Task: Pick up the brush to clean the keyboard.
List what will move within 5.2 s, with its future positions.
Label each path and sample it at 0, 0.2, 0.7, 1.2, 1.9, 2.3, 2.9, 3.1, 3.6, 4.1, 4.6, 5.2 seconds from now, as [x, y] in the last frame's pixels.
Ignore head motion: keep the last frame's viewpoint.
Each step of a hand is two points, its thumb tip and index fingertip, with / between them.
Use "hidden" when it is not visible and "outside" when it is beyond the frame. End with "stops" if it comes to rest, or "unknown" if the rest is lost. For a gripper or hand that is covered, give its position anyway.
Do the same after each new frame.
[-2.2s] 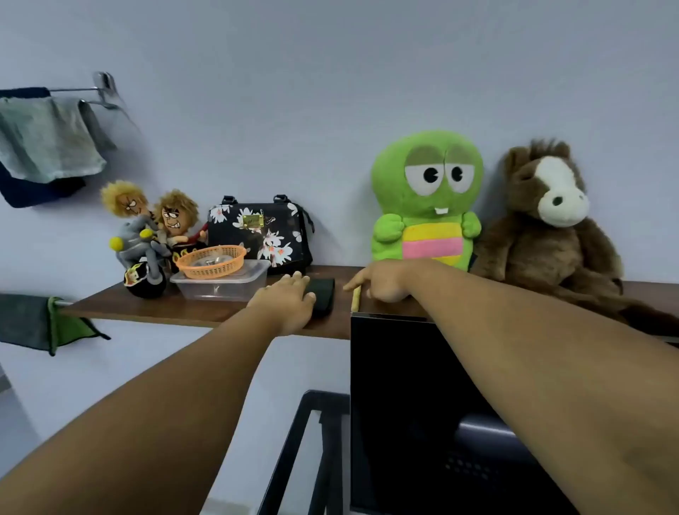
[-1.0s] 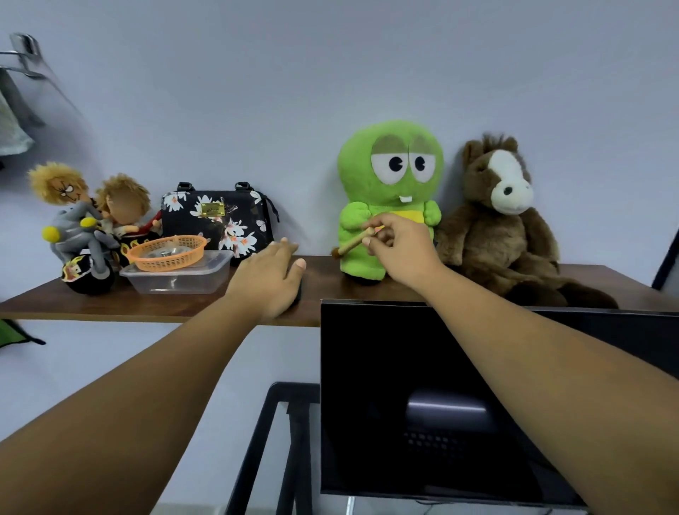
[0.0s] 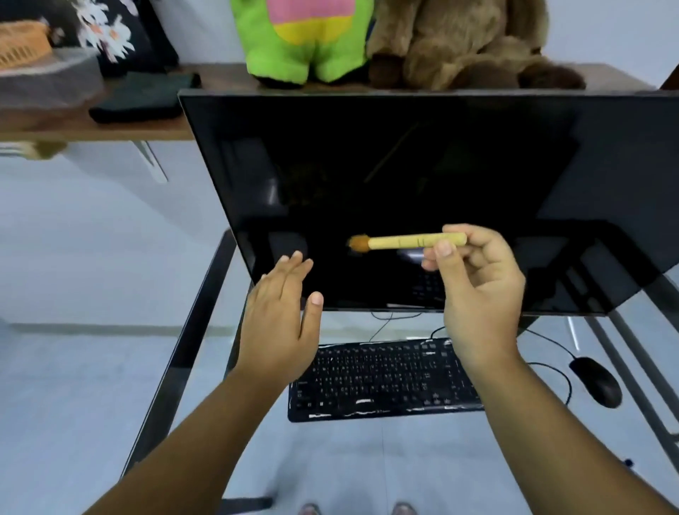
small wooden-handled brush: [407, 241] [395, 304] [350, 357] [317, 365] [379, 365] [387, 366] [433, 359] [453, 353] [482, 352] [483, 365] [482, 368] [489, 368]
left hand: [314, 291]/[311, 260] [311, 330]/[305, 303] [291, 384]/[276, 357] [302, 386]/[273, 356] [322, 392]/[302, 358] [341, 404]/[328, 369] [377, 396]/[360, 359] [392, 392]/[374, 356] [413, 389]/[395, 352] [415, 392]/[394, 356] stops
right hand: [441, 243]/[446, 230] [419, 303]/[422, 295] [353, 358]/[360, 355] [324, 366]/[328, 366] [381, 367]/[384, 368] [396, 369]/[399, 369] [440, 364]/[443, 362] [458, 358]/[463, 357] [484, 359]/[491, 356] [483, 366]/[493, 366] [484, 376]/[484, 372] [497, 368]/[496, 372]

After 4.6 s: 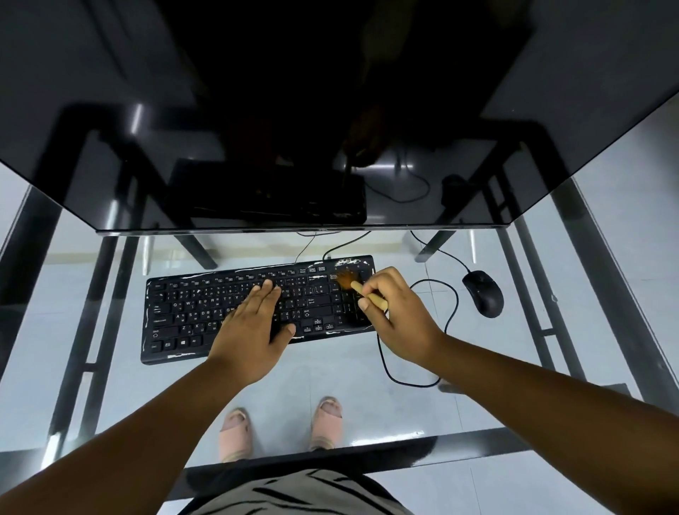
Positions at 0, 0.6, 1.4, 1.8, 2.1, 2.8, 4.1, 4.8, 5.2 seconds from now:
small wooden-handled brush: [362, 290] [370, 290] [268, 302] [246, 302] [216, 312] [176, 319] [182, 322] [224, 307] [245, 307]
left hand: [291, 322]/[276, 282] [293, 322]/[277, 284] [211, 325]/[194, 286] [158, 333]/[136, 294] [144, 343]/[125, 304] [143, 359]/[121, 311] [150, 358]/[121, 311] [184, 355]/[166, 306] [189, 350]/[170, 305]
right hand: [364, 298]/[365, 294] [379, 289]/[378, 293] [274, 306]/[273, 306] [248, 306]/[246, 305] [217, 313]/[216, 314] [180, 328]/[180, 323] [192, 332]/[187, 327] [231, 312]/[225, 304] [252, 315]/[243, 307]

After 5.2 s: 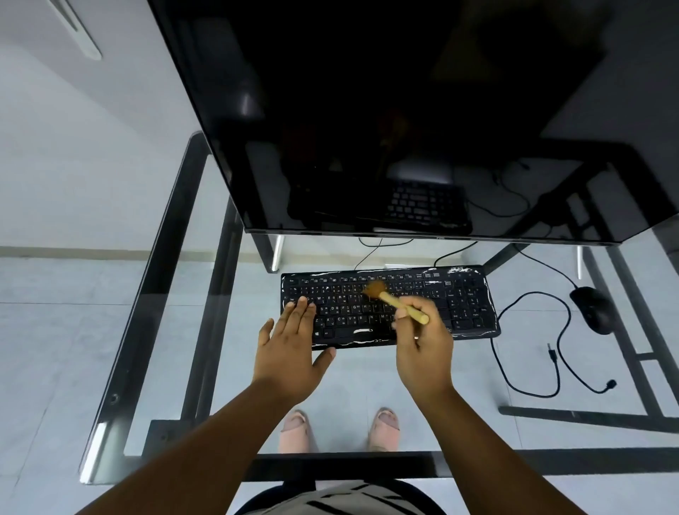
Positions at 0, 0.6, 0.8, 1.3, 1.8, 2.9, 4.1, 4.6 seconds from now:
small wooden-handled brush: [396, 303] [426, 298] [442, 303] [454, 306] [480, 308] [500, 310] [327, 320] [342, 325]
left hand: [332, 340]/[309, 298] [353, 345]/[332, 300] [357, 341]/[333, 299] [383, 340]/[362, 295] [410, 337]/[389, 292] [417, 337]/[394, 294] [297, 361]/[257, 304] [297, 360]/[257, 305]
right hand: [399, 311]/[396, 302] [429, 309]/[427, 299] [442, 310]/[442, 304] [459, 311]/[458, 307] [491, 313]/[491, 311] [510, 317]/[509, 313] [328, 322]/[327, 319] [344, 327]/[341, 327]

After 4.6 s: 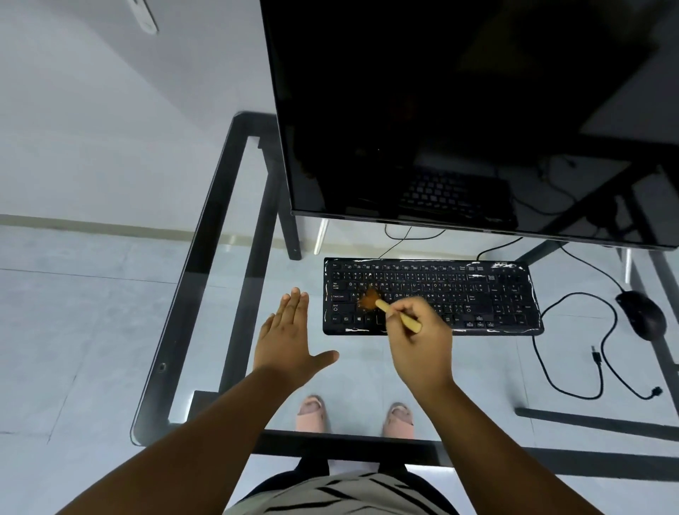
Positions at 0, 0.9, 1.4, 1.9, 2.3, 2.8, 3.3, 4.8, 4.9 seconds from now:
small wooden-handled brush: [389, 311] [437, 314] [482, 316] [489, 329] [476, 325] [501, 316] [544, 318] [582, 303] [586, 297]
left hand: [338, 344]/[301, 287] [355, 337]/[338, 285] [389, 336]/[375, 286] [406, 336]/[390, 286] [405, 336]/[391, 287] [407, 332]/[389, 285] [435, 332]/[414, 285] [466, 333]/[446, 287] [466, 333]/[447, 286]
right hand: [391, 313]/[389, 314] [435, 317]/[436, 316] [475, 320]/[475, 318] [480, 333]/[482, 333] [468, 328]/[471, 329] [490, 321]/[493, 322] [532, 325]/[533, 324] [563, 309]/[562, 307] [566, 307]/[565, 304]

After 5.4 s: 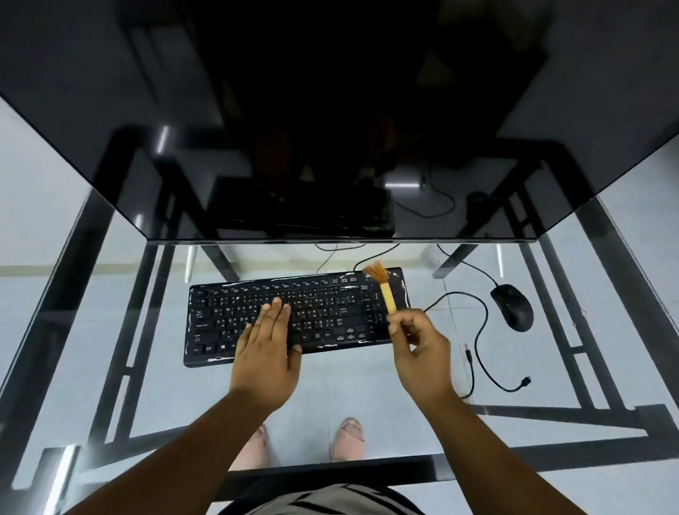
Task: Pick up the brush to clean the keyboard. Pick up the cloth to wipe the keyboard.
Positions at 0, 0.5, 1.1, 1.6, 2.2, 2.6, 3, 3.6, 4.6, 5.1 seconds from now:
small wooden-handled brush: [387, 295] [283, 374] [274, 379] stops
dark green folded cloth: hidden hidden hidden outside outside outside outside outside [151, 123] [256, 291]
left hand: [296, 340]/[285, 301] [199, 349]/[196, 314] [196, 348]/[190, 313] [120, 291]/[105, 244] unknown
right hand: [394, 326]/[390, 322] [298, 378]/[287, 370] [282, 390]/[271, 373] [219, 306]/[222, 282] outside outside outside outside [159, 148]/[143, 92] [266, 302]/[250, 278]

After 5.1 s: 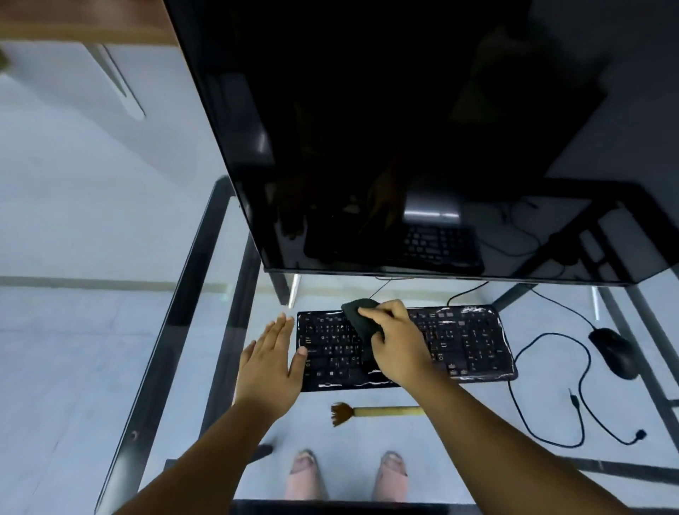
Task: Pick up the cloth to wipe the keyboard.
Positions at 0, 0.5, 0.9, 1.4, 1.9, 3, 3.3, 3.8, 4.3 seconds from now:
dark green folded cloth: [364, 322] [329, 313] [324, 313] [315, 318] [315, 314] [309, 357] [313, 367] [326, 374] [337, 377]
left hand: [302, 347]/[291, 315] [310, 358]/[308, 327] [306, 358]/[307, 326] [306, 361]/[308, 330] [304, 397]/[310, 362] [241, 366]/[242, 335] [260, 346]/[287, 311] [253, 351]/[297, 317] [275, 339]/[298, 319]
right hand: [379, 333]/[361, 309] [337, 326]/[326, 306] [334, 322]/[323, 305] [317, 327]/[310, 307] [329, 318]/[310, 310] [325, 365]/[301, 362] [328, 375]/[302, 378] [341, 383]/[318, 390] [351, 379]/[330, 389]

